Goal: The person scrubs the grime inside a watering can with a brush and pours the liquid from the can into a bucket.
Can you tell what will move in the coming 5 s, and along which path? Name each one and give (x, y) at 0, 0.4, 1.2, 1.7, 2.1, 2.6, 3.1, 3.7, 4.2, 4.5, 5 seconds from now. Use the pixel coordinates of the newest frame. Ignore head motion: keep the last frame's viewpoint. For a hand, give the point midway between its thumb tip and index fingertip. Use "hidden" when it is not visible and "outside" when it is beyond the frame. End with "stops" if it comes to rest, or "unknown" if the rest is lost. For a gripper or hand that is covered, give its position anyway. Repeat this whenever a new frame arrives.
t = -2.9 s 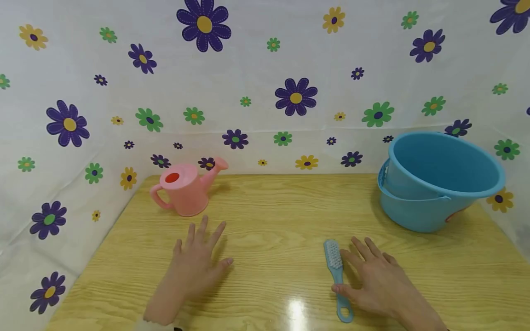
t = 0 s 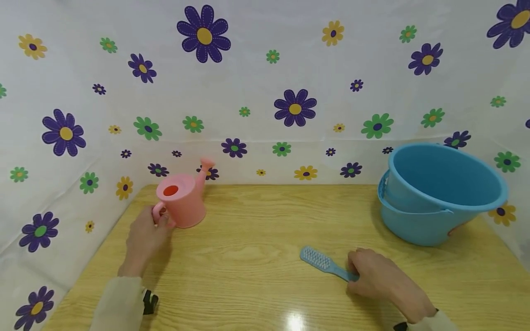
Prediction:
pink watering can: (184, 202) (183, 202) (182, 209) (185, 210) (189, 212) (195, 212) (213, 217) (230, 215) (238, 216) (242, 217) (249, 220)
blue scrub brush: (333, 268) (333, 268) (335, 265) (339, 256) (342, 252) (333, 240) (324, 231) (315, 227) (313, 222) (306, 223) (300, 227)
left hand: (165, 211) (174, 212) (170, 205) (173, 207) (178, 207) (183, 208) (199, 214) (215, 238) (224, 230) (225, 241) (232, 242)
right hand: (340, 273) (338, 273) (336, 273) (338, 265) (340, 260) (334, 246) (328, 235) (323, 230) (321, 227) (316, 228) (311, 232)

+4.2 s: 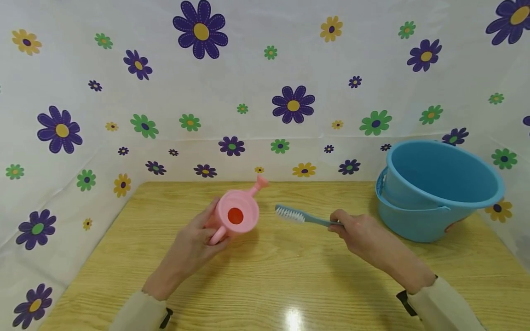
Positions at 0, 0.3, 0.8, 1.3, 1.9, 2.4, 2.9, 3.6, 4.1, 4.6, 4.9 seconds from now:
pink watering can: (236, 213) (241, 215) (247, 217) (253, 218) (253, 219) (254, 218) (256, 218) stops
blue scrub brush: (311, 219) (304, 220) (298, 224) (294, 228) (292, 229) (293, 227) (292, 225) (286, 225) (281, 226) (277, 228) (275, 228)
left hand: (222, 227) (223, 238) (230, 239) (239, 232) (241, 230) (242, 228) (246, 229) (246, 233) stops
right hand: (319, 225) (314, 225) (309, 229) (305, 230) (300, 231) (300, 227) (297, 223) (286, 223) (281, 224) (272, 228) (273, 231)

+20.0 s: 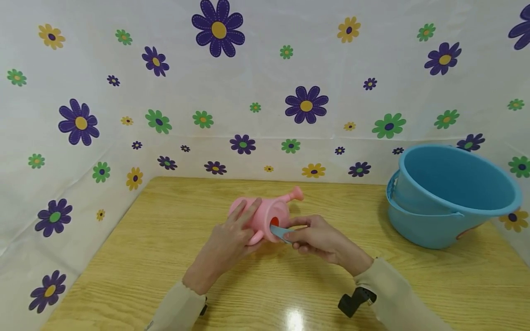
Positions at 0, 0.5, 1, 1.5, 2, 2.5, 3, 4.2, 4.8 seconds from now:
left hand: (246, 237) (252, 230) (253, 230) (246, 236) (254, 228) stops
right hand: (273, 228) (287, 227) (280, 228) (271, 225) (282, 225) (291, 225) (286, 224) (272, 221) (286, 225)

